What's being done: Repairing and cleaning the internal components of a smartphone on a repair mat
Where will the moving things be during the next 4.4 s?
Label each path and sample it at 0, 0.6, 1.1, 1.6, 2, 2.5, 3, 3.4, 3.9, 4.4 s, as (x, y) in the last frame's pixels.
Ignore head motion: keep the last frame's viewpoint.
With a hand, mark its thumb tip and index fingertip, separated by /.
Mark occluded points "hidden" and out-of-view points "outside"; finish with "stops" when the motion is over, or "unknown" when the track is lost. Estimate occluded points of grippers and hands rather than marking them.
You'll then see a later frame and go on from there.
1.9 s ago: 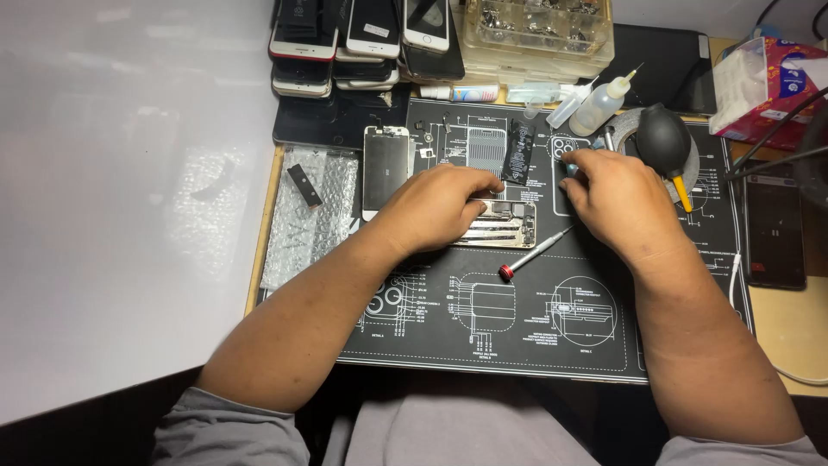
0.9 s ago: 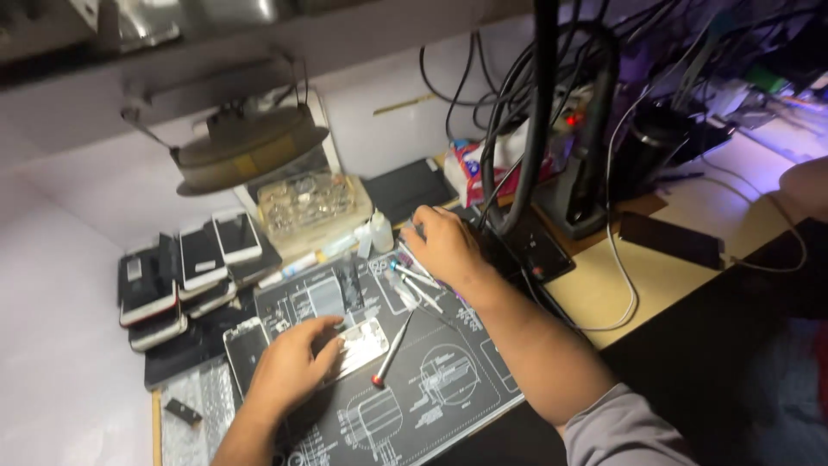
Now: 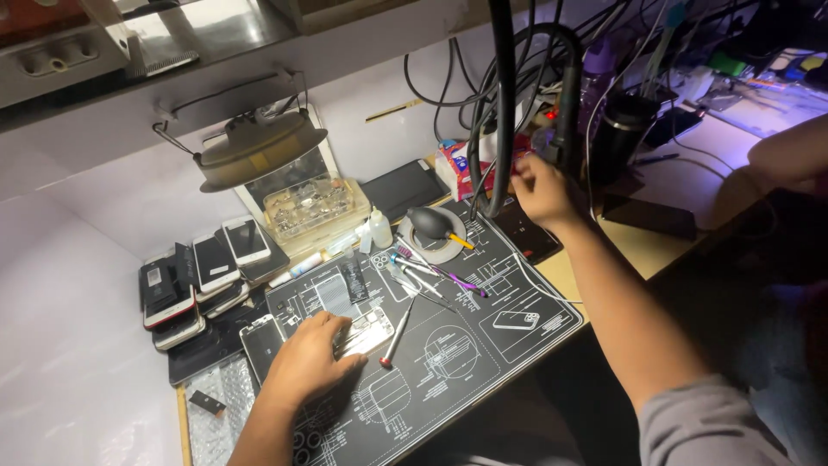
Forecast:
white paper tissue: hidden (488, 153) (493, 148) (377, 310) (348, 320) (324, 309) (347, 351) (344, 351) (332, 363) (334, 369)
left hand: (364, 358)/(347, 332) (363, 361)/(348, 333) (357, 361)/(343, 329) (354, 348)/(336, 306) (332, 319)/(337, 316) (330, 320)/(299, 281) (276, 321)/(278, 309) (280, 329)/(282, 308) (285, 327)/(283, 307) (290, 322)/(284, 306)
right hand: (516, 178)/(516, 172) (491, 167)/(489, 146) (519, 141)/(518, 138) (395, 322)/(395, 313) (354, 300)/(351, 284) (341, 326)/(323, 304) (359, 350)/(343, 343) (356, 358)/(356, 354) (344, 363)/(334, 360) (347, 371)/(340, 371)

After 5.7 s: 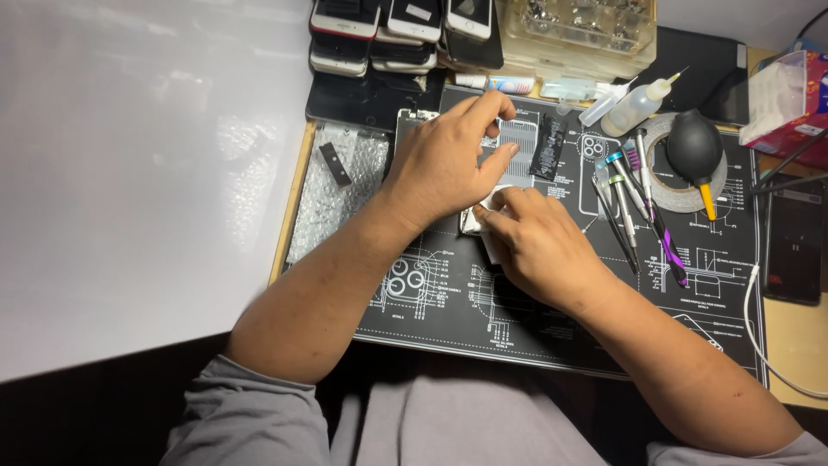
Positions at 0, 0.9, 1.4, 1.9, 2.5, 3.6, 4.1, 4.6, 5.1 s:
white paper tissue: (489, 220) (500, 230) (485, 224) (513, 234) (518, 221) (482, 226) (508, 224) (532, 225) (577, 213)
opened smartphone chassis: (479, 219) (479, 219) (491, 215) (499, 215) (502, 214) (496, 215) (506, 220) stops
left hand: (507, 153)/(507, 121) (500, 159)/(504, 159) (459, 233)/(468, 193) (463, 236)/(470, 191) (463, 237)/(469, 192) (462, 234)/(470, 192) (463, 241)/(470, 196) stops
right hand: (492, 233)/(482, 218) (509, 242)/(504, 236) (501, 232)/(486, 218) (530, 240)/(527, 239) (532, 244)/(526, 236) (491, 233)/(476, 211) (520, 231)/(505, 205) (545, 240)/(542, 234) (604, 227)/(575, 230)

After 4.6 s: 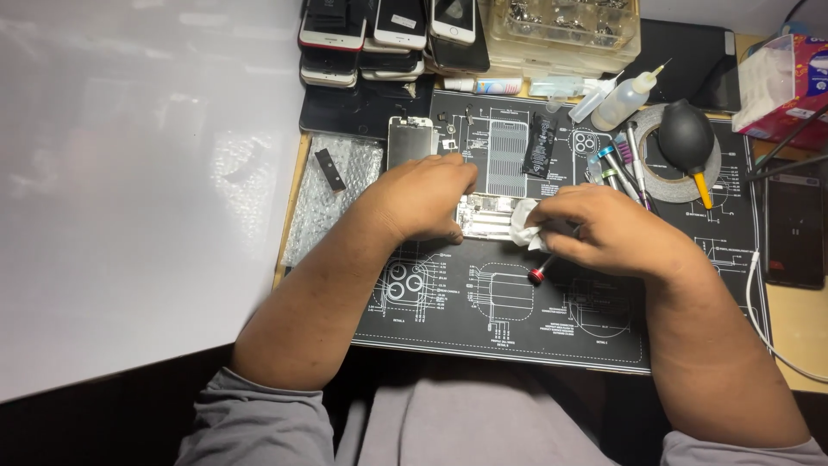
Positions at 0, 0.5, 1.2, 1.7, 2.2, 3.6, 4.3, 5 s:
white paper tissue: (525, 224) (568, 209) (532, 222) (487, 201) (480, 200) (490, 195) (521, 198) (509, 199)
opened smartphone chassis: (499, 217) (502, 217) (502, 216) (491, 219) (481, 217) (493, 218) stops
right hand: (539, 238)/(536, 232) (595, 222)/(568, 226) (553, 242)/(528, 228) (500, 210)/(498, 211) (490, 215)/(499, 220) (503, 212)/(509, 209) (528, 213)/(539, 206) (516, 225)/(523, 215)

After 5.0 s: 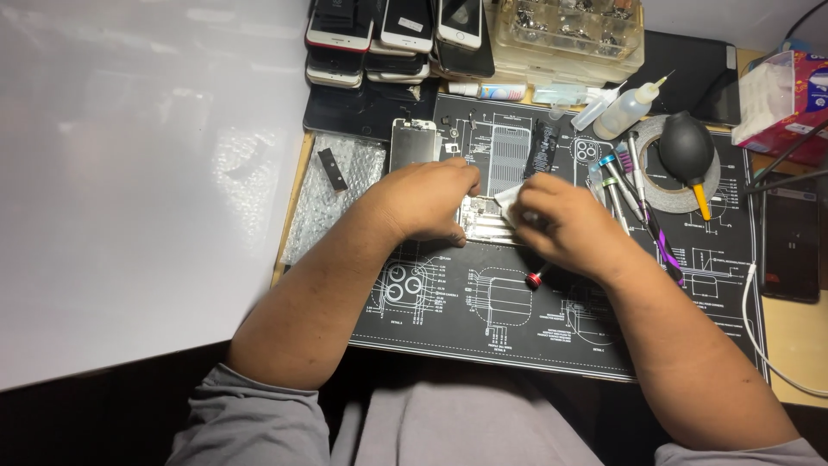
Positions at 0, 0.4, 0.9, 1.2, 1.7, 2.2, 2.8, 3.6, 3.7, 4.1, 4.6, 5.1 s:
white paper tissue: (510, 203) (530, 194) (528, 209) (530, 214) (539, 195) (512, 210) (343, 110) (364, 144) stops
silver screwdriver with red cap: (543, 269) (543, 269) (543, 269) (543, 269) (543, 269) (543, 269) (543, 269) (579, 264) (580, 264) (647, 184) (636, 168) (636, 168)
left hand: (464, 245)/(471, 195) (463, 246)/(470, 197) (461, 248)/(468, 196) (464, 247)/(471, 195) (521, 194)/(545, 112) (516, 181)/(518, 182) (337, 104)/(318, 96) (486, 249)/(487, 203) (486, 248)/(485, 204) (474, 244)/(474, 202) (477, 244)/(493, 199) (479, 260)/(494, 199)
right hand: (516, 229)/(523, 220) (538, 208)/(550, 206) (537, 222)/(548, 219) (539, 233)/(544, 224) (553, 178)/(551, 155) (542, 187)/(539, 176) (610, 220)/(592, 218) (575, 263)/(578, 255) (575, 264)/(580, 260) (631, 209)/(639, 212) (601, 204)/(619, 205) (677, 143)/(711, 134)

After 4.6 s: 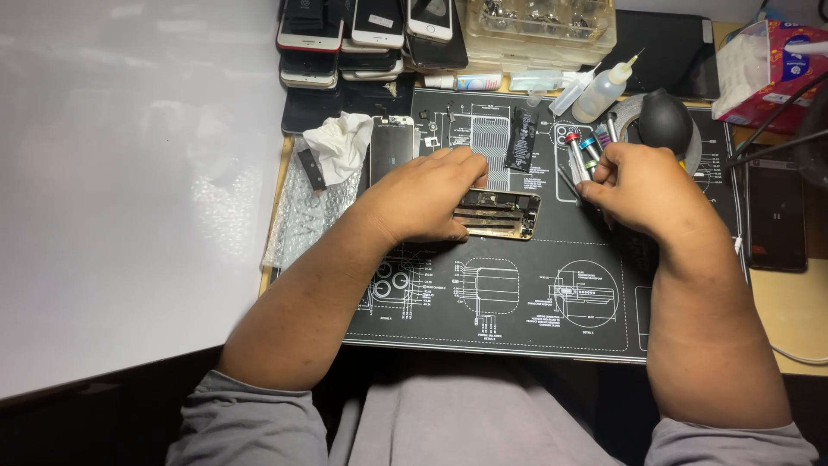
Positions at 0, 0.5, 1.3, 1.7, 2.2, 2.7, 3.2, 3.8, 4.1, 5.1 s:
black rubber air blower with orange nozzle: (664, 124) (666, 124) (577, 154) (558, 170) (595, 139) (572, 164) (571, 179) (557, 191) (541, 188) (541, 207)
left hand: (461, 236)/(473, 191) (464, 253)/(476, 191) (477, 234)/(491, 177) (476, 234)/(489, 178) (466, 220)/(481, 174) (466, 219)/(479, 174) (467, 220)/(473, 183) (481, 228)/(481, 183) (456, 235)/(465, 170) (337, 150)/(343, 103)
right hand: (584, 188)/(602, 188) (657, 122)/(690, 111) (599, 137)/(575, 131) (602, 171)/(571, 138) (571, 158)/(595, 100) (546, 175)/(560, 133) (550, 178)/(556, 151) (534, 182)/(537, 162) (509, 199)/(517, 158) (511, 208)/(515, 171)

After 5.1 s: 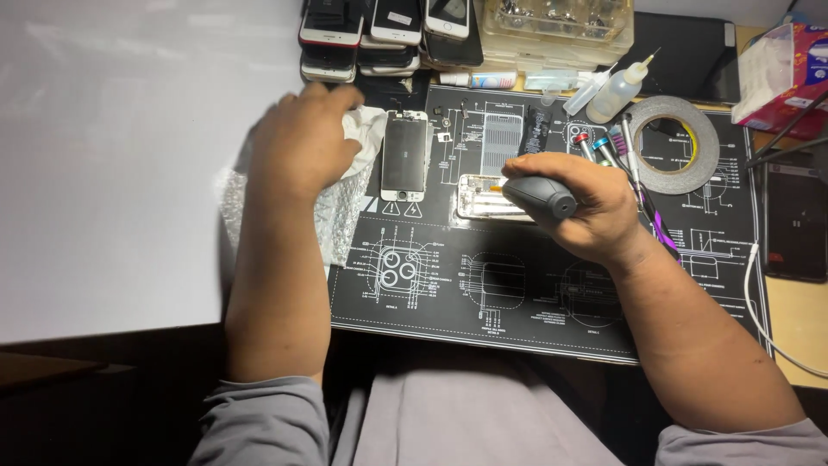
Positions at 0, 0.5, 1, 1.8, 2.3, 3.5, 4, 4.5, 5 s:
white paper tissue: (362, 133) (493, 200) (483, 191) (480, 194) (463, 181) (478, 204) (481, 200) (482, 196) (495, 188)
black rubber air blower with orange nozzle: (537, 197) (559, 176) (550, 188) (559, 181) (548, 180) (550, 184) (544, 186) (545, 184) (568, 168)
left hand: (348, 144)/(356, 100) (470, 191)/(481, 183) (467, 197)/(481, 194) (474, 199)/(467, 205) (447, 185)/(445, 194) (461, 202)/(455, 211) (468, 206)/(472, 207) (468, 206)/(477, 202) (481, 210)/(497, 194)
right hand: (513, 203)/(518, 167) (532, 187)/(544, 143) (518, 205)/(529, 156) (518, 195)/(533, 154) (519, 181)/(524, 153) (520, 186)/(525, 152) (521, 182)/(520, 155) (519, 179)/(523, 151) (534, 170)/(546, 132)

